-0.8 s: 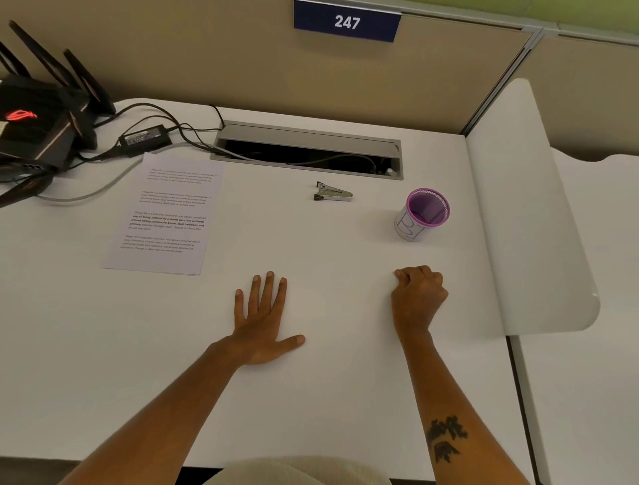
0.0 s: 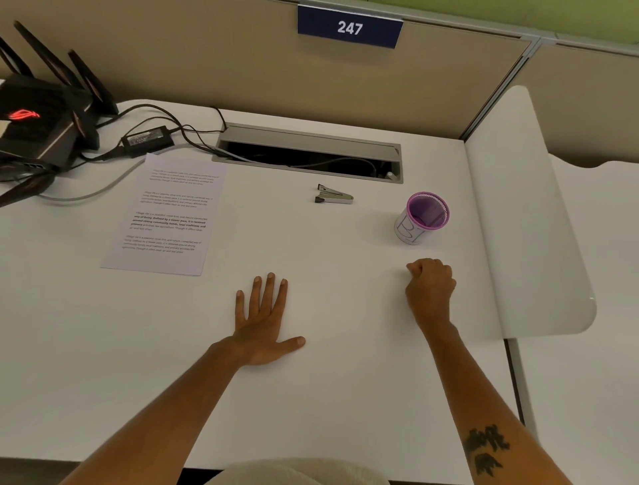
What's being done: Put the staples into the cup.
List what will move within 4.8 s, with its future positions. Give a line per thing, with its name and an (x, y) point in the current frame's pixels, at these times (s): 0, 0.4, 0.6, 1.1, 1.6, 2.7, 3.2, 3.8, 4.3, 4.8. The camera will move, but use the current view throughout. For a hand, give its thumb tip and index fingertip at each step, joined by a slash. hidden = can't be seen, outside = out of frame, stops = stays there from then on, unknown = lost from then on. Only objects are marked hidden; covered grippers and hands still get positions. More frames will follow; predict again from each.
small metal staple: (409, 264) (440, 202) (435, 202) hidden hidden hidden hidden hidden hidden hidden
small metal staple: hidden hidden hidden hidden hidden hidden (394, 276) (401, 263) (406, 252) (428, 209)
right hand: (420, 269)/(412, 271) (449, 205)/(443, 216) (440, 200)/(442, 209) (446, 205)/(442, 204) (441, 218)/(441, 214) (400, 293)/(412, 280) (401, 278)/(401, 279) (399, 279)/(403, 279) (418, 267)/(415, 268) (438, 207)/(439, 209)

